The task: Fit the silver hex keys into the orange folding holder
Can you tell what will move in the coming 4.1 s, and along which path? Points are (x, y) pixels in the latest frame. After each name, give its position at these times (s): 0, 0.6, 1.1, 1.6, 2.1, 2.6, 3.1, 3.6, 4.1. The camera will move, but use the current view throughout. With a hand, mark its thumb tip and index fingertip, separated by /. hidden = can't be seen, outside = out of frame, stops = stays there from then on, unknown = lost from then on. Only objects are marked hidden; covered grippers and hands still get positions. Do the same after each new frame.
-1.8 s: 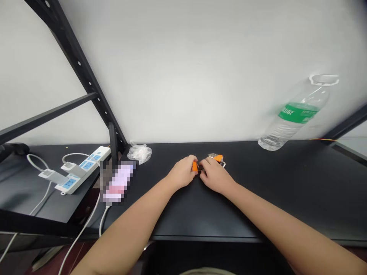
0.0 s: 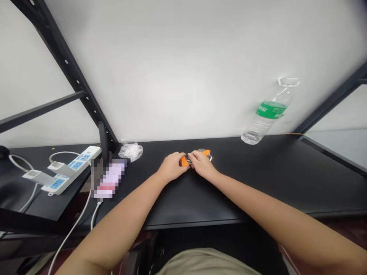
orange hex key holder: (184, 161) (185, 160) (185, 155) (184, 162) (177, 155) (183, 156) (184, 157) (183, 156) (186, 160)
left hand: (188, 166)/(187, 161) (188, 165)/(186, 162) (189, 161)/(189, 155) (188, 166)/(186, 161) (180, 160)/(178, 151) (186, 160)/(184, 149) (187, 161)/(185, 151) (186, 160)/(184, 150) (188, 164)/(189, 153)
right hand: (189, 154)/(191, 162) (190, 157)/(192, 159) (189, 155)/(188, 153) (189, 160)/(186, 160) (194, 158)/(194, 163) (192, 167)/(192, 164) (198, 163)/(193, 165) (192, 171)/(192, 167) (191, 160)/(192, 159)

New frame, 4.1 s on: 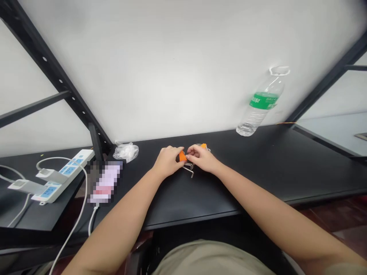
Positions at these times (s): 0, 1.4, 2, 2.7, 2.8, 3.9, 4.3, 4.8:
orange hex key holder: (182, 157) (181, 156) (178, 150) stops
left hand: (185, 161)/(185, 150) (184, 161)/(182, 155) (182, 154)/(178, 144) stops
right hand: (188, 157)/(189, 155) (196, 153)/(196, 157) (196, 156)/(193, 156) (198, 154)/(195, 157) (199, 153)/(197, 156) (189, 169)/(188, 168) (185, 167)/(190, 167) (195, 159)/(190, 159)

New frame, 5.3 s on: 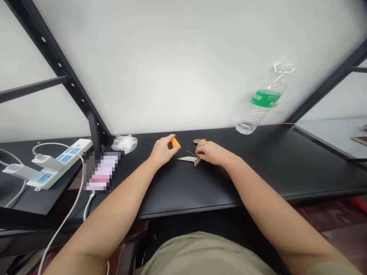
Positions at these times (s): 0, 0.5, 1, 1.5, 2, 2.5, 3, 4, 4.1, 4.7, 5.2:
largest silver hex key: (188, 160) (188, 160) (188, 160) (188, 160) (185, 161) (188, 149) (188, 149) (185, 149) (184, 148) (176, 149) (180, 150)
large silver hex key: (185, 156) (185, 156) (185, 156) (185, 156) (185, 156) (185, 156) (185, 156) (185, 156) (185, 156) (186, 158) (187, 148)
left hand: (179, 148)/(176, 136) (179, 147)/(176, 136) (180, 149)/(177, 137) (180, 148)/(178, 136) (176, 149)/(176, 136) (183, 152)/(183, 139) (183, 153)/(183, 140) (180, 152)/(182, 141) (179, 152)/(180, 140) (172, 150)/(174, 137) (178, 151)/(181, 140)
right hand: (199, 155)/(198, 159) (197, 154)/(196, 156) (205, 152)/(200, 152) (196, 162)/(195, 161) (193, 163)/(193, 164) (197, 154)/(194, 154) (196, 151)/(191, 152) (187, 149)/(187, 147) (187, 150)/(188, 149) (194, 159)/(195, 161) (195, 151)/(190, 152)

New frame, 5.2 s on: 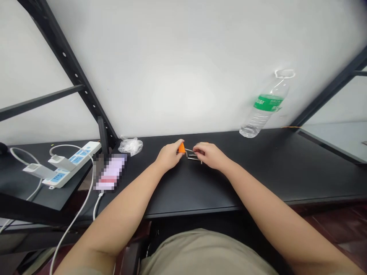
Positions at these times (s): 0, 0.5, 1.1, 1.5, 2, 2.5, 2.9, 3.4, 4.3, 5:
orange hex key holder: (181, 148) (188, 152) (182, 147) (181, 147) (184, 148) (185, 149) (186, 149) (188, 151) (187, 151) (185, 148)
largest silver hex key: (184, 153) (190, 157) (186, 153) (186, 151) (188, 153) (189, 153) (190, 154) (192, 154) hidden (190, 152)
medium silver hex key: hidden hidden (194, 158) (194, 151) (193, 149) (194, 149) (194, 148) (196, 149) (191, 151) hidden
left hand: (183, 153)/(186, 142) (189, 156)/(193, 149) (183, 152)/(186, 141) (182, 152)/(183, 137) (185, 154)/(188, 141) (186, 154)/(188, 145) (188, 155)/(189, 147) (189, 156)/(191, 147) (187, 156)/(189, 144) (186, 154)/(188, 139)
right hand: (199, 153)/(195, 154) (193, 152)/(193, 151) (198, 158)/(197, 159) (200, 157)/(199, 156) (197, 151)/(196, 152) (198, 147)/(198, 148) (198, 146)/(200, 147) (200, 145)/(202, 147) (190, 155)/(194, 157) unknown

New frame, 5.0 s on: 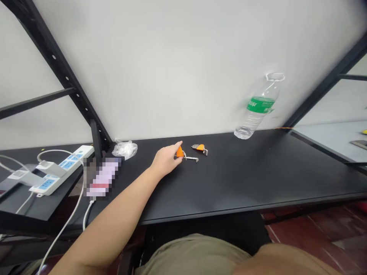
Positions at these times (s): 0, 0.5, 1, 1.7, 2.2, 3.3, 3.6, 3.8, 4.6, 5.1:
orange hex key holder: (179, 152) (176, 152) (177, 153) (186, 158) (178, 154) (180, 158) (185, 158) (183, 155) (181, 159) (180, 159)
small silver hex key: hidden hidden (190, 160) (191, 159) (191, 159) (188, 156) (190, 155) (187, 152) hidden hidden
left hand: (180, 158)/(182, 143) (176, 158)/(179, 145) (177, 159)/(180, 146) (185, 162)/(188, 152) (178, 160)/(181, 147) (180, 163)/(183, 154) stops

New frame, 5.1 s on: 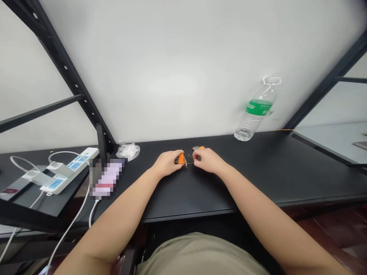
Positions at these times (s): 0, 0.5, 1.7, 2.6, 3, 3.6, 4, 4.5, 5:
smallest silver hex key: (191, 163) (191, 163) (191, 163) (190, 163) (189, 156) (189, 155) (189, 155) (189, 155) (186, 153)
right hand: (197, 161)/(196, 161) (195, 159)/(193, 160) (194, 154)/(195, 155) (195, 165)/(194, 165) (194, 162)/(193, 161) (192, 157)/(194, 159) (191, 155)/(193, 157) (191, 154)/(192, 157) (186, 152)/(188, 155)

